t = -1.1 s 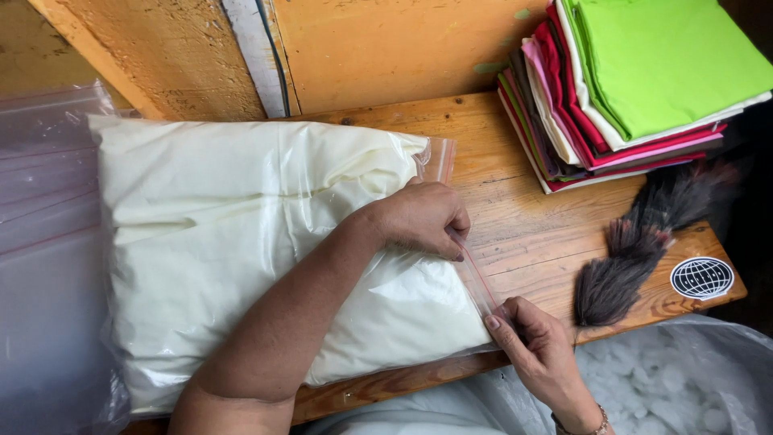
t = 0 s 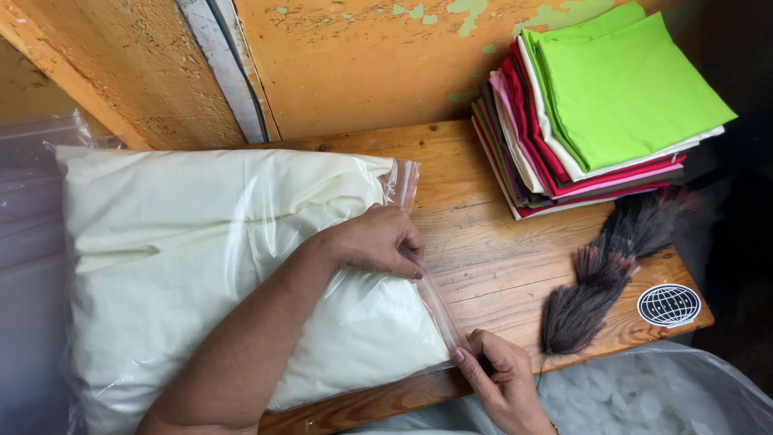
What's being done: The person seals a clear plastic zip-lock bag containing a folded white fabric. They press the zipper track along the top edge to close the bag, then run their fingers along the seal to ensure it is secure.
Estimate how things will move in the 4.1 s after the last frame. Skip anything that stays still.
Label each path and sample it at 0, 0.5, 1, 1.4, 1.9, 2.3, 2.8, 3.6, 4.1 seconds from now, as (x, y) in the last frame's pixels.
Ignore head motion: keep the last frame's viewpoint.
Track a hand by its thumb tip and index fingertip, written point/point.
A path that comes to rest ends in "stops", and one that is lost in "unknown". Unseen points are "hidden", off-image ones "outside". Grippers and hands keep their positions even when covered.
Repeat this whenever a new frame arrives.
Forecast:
left hand: (416, 274)/(409, 272) (420, 278)/(409, 275) (425, 283)/(415, 280) (428, 287)/(415, 277) (423, 278)/(414, 280) stops
right hand: (457, 350)/(476, 371) (449, 337)/(457, 342) (431, 304)/(434, 309) (428, 295)/(443, 310) (430, 291)/(432, 294) (433, 291)/(439, 299) stops

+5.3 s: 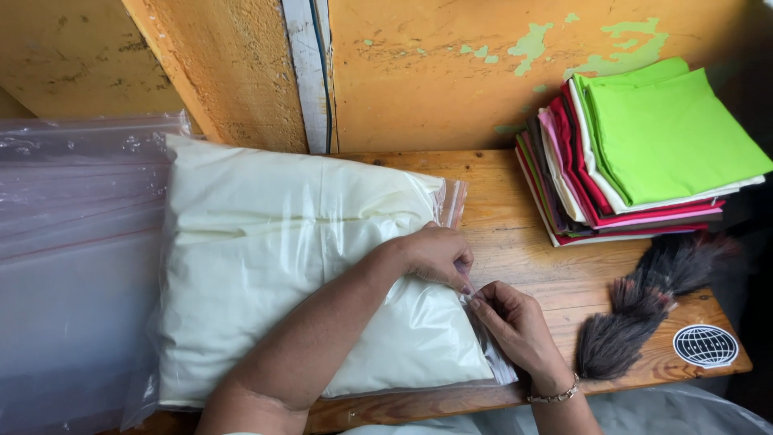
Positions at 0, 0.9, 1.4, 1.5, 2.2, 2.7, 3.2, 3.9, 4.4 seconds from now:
left hand: (469, 293)/(453, 280) (459, 282)/(455, 274) (458, 279)/(456, 279) (461, 281)/(459, 280) (472, 274)/(473, 278) (471, 276)/(472, 280) (474, 274)/(475, 272) (467, 270)/(468, 272) (470, 275)/(466, 275)
right hand: (473, 302)/(480, 311) (479, 301)/(483, 311) (476, 298)/(481, 309) (476, 297)/(482, 311) (480, 289)/(480, 291) (481, 290)/(482, 298) (481, 309)/(494, 327) (495, 362)/(525, 390) (498, 376)/(517, 403)

